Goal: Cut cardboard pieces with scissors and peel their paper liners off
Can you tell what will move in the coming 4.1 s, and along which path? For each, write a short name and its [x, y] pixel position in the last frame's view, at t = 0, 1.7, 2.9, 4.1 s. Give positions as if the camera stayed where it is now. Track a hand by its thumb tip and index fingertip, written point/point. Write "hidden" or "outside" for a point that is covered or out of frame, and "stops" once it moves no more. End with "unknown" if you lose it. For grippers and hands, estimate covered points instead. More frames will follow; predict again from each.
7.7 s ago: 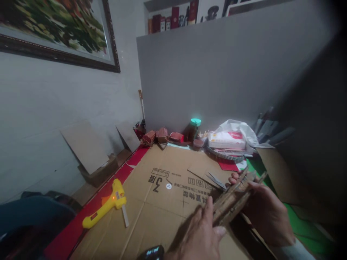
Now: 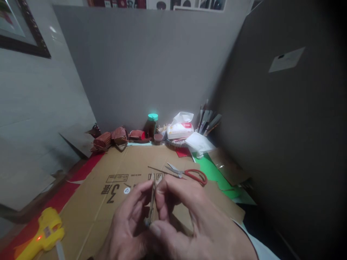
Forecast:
rectangular corrugated cardboard strip with dark spots: [154, 204] [179, 213] [186, 206] [184, 200]
right hand: [158, 227]/[166, 216] [186, 180]/[189, 194] [168, 206]/[184, 187] [164, 199]/[175, 175]

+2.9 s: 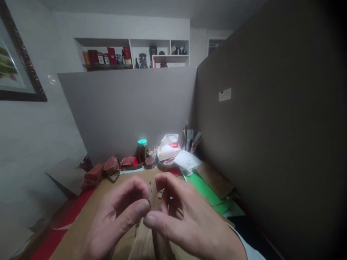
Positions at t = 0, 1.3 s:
left hand: [147, 195]/[147, 202] [147, 197]/[142, 218]
right hand: [137, 222]/[153, 206] [137, 219]/[150, 198]

